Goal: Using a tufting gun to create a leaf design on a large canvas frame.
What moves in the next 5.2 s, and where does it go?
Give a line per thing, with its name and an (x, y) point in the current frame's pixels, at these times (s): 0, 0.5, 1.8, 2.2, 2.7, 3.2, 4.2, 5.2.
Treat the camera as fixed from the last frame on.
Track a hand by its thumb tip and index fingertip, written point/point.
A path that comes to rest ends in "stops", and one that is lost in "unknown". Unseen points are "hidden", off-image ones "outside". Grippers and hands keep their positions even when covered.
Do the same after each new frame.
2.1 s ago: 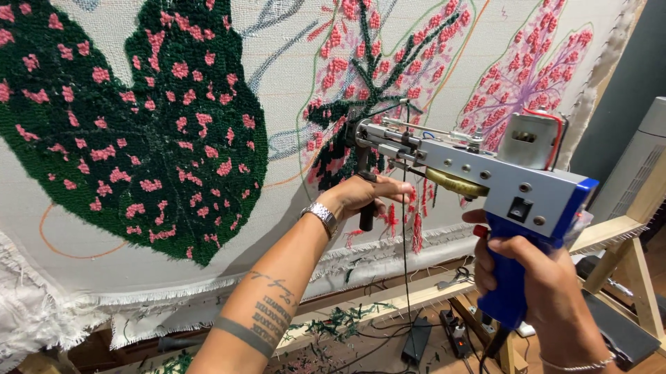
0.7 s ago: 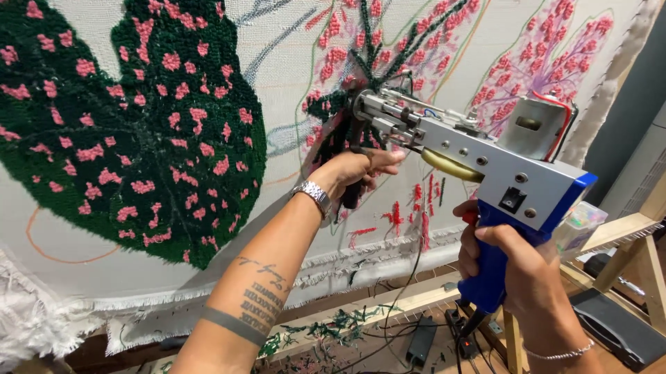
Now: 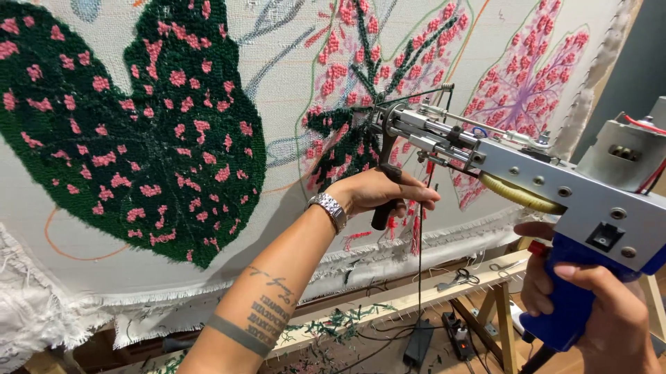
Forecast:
blue and silver tufting gun: (552, 193) (525, 196) (480, 178) (483, 171) (502, 172) (560, 193) (519, 171) (494, 169)
left hand: (430, 192)/(436, 199) (418, 214)/(423, 219) (402, 173)/(400, 184) (402, 168)/(402, 173) (413, 171)/(414, 166) (440, 187)/(446, 190) (418, 189)/(424, 195) (406, 161)/(410, 173)
right hand: (564, 269)/(520, 233) (546, 269)/(510, 239) (476, 231)/(461, 218) (480, 227)/(464, 214) (506, 236)/(482, 208) (576, 266)/(543, 226) (538, 237)/(499, 215) (494, 227)/(472, 213)

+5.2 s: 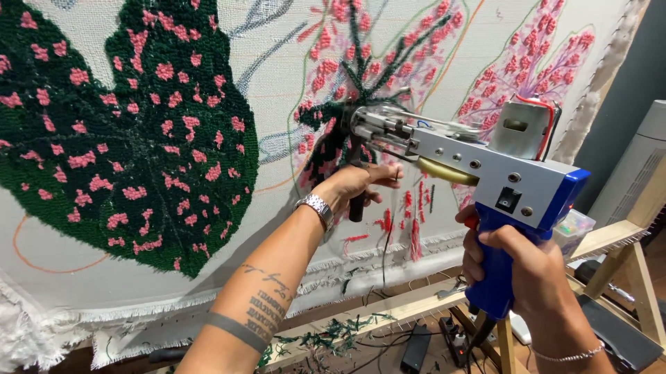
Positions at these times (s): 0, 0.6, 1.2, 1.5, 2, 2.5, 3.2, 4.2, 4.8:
blue and silver tufting gun: (487, 172) (528, 191) (539, 238) (537, 217) (527, 212) (526, 197) (519, 192) (509, 196) (508, 193)
left hand: (397, 164)/(401, 177) (405, 193)/(423, 171) (433, 207)/(434, 205) (363, 139)/(353, 136) (333, 115)/(328, 102) (324, 85)/(318, 88) (332, 99)/(324, 86) (315, 115)/(308, 112) (330, 121)/(326, 119)
right hand: (487, 235)/(464, 219) (536, 256)/(500, 229) (546, 300)/(511, 274) (539, 281)/(501, 246) (529, 271)/(490, 235) (532, 265)/(498, 234) (528, 260)/(491, 229) (523, 264)/(489, 232) (521, 263)/(485, 234)

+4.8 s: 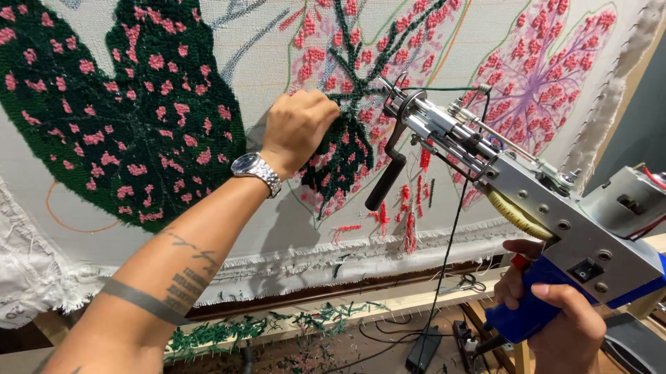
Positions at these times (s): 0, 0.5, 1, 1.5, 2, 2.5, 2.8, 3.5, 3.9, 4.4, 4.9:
blue and silver tufting gun: (541, 203) (539, 201) (534, 205) (537, 207) (537, 213) (526, 250) (544, 267) (550, 273) (551, 270) (552, 267) (555, 228)
left hand: (336, 113)/(332, 111) (341, 125)/(332, 112) (340, 119)/(336, 109) (329, 100)/(326, 99) (329, 95)/(323, 98) (396, 240)/(402, 221) (403, 253)/(412, 237) (422, 258)/(412, 235) (424, 259)/(424, 257) (421, 255)/(420, 251) (420, 217)/(419, 218)
right hand: (546, 289)/(509, 248) (548, 289)/(508, 247) (543, 287)/(506, 247) (546, 290)/(508, 248) (547, 298)/(506, 253) (561, 330)/(502, 284) (574, 341)/(518, 309) (587, 349)/(535, 309) (591, 347)/(535, 304) (585, 356)/(541, 313) (581, 317)/(535, 269)

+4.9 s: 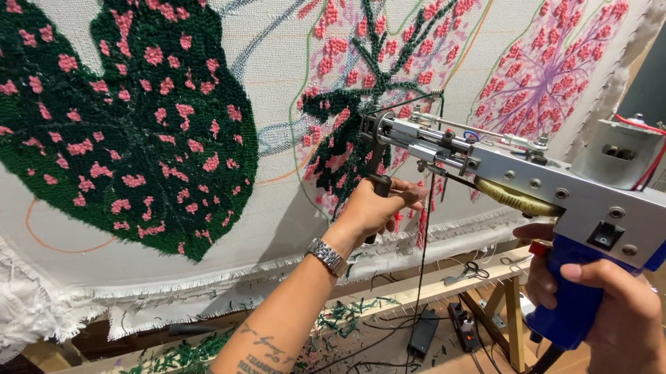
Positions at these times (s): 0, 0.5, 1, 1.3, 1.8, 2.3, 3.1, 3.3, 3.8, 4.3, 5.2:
blue and silver tufting gun: (548, 193) (519, 171) (493, 159) (494, 152) (519, 154) (579, 169) (589, 175) (580, 166) (556, 156) (525, 141) (512, 131)
left hand: (422, 194)/(418, 195) (408, 176)/(404, 184) (395, 148)/(390, 162) (394, 145)/(390, 161) (402, 143)/(406, 148) (445, 173)/(452, 178) (437, 185)/(454, 181) (438, 183)/(446, 190) (434, 185)/(426, 192) (421, 170)/(417, 179) (409, 151)/(412, 146)
right hand: (577, 268)/(530, 233) (539, 244)/(501, 217) (492, 223)/(474, 202) (494, 218)/(472, 202) (529, 228)/(494, 196) (611, 258)/(566, 202) (625, 265)/(570, 232) (620, 258)/(565, 223) (593, 236)/(541, 205) (546, 220)/(505, 195) (522, 206)/(494, 183)

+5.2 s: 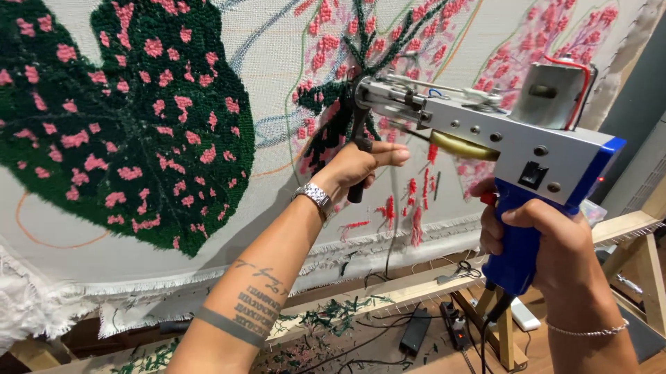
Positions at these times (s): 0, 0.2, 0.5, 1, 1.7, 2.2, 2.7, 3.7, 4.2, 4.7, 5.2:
blue and silver tufting gun: (506, 141) (523, 153) (569, 164) (557, 167) (541, 158) (505, 144) (504, 146) (573, 164) (591, 165) (565, 179) (580, 190)
left hand: (404, 158)/(406, 153) (400, 172)/(419, 150) (425, 174)/(441, 170) (427, 181)/(433, 183) (424, 176)/(432, 181) (410, 159)/(414, 169) (409, 156)/(411, 165) (447, 165)/(448, 161) (453, 178)/(454, 182) (433, 201)/(429, 203) (443, 192)/(441, 198)
right hand: (516, 215)/(488, 192) (548, 234)/(501, 198) (598, 257)/(545, 219) (596, 254)/(562, 181) (574, 239)/(519, 206) (522, 218)/(496, 195) (518, 219)/(495, 192) (608, 254)/(568, 191) (629, 263)/(573, 225) (599, 268)/(565, 194) (619, 251)/(565, 227)

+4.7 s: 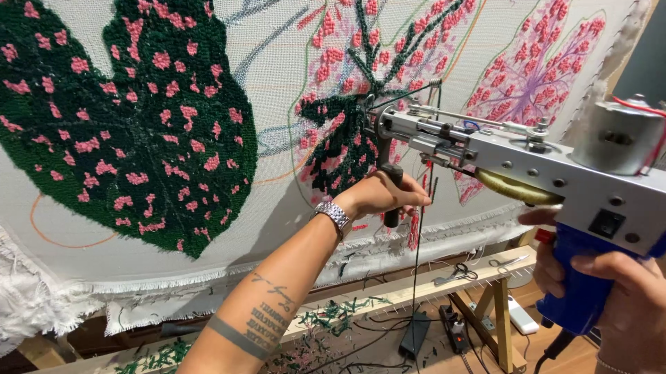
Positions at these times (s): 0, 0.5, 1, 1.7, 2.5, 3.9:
blue and silver tufting gun: (552, 181) (567, 192) (577, 183) (546, 163) (503, 154) (569, 219)
left hand: (428, 203)/(424, 205) (438, 193)/(435, 200) (442, 193)/(442, 199) (423, 198)/(419, 202) (411, 177)/(405, 182) (429, 201)/(453, 200)
right hand: (582, 264)/(551, 195) (605, 250)/(556, 228) (615, 260)/(556, 236) (579, 237)/(525, 213) (516, 224)/(492, 193) (591, 305)/(537, 261)

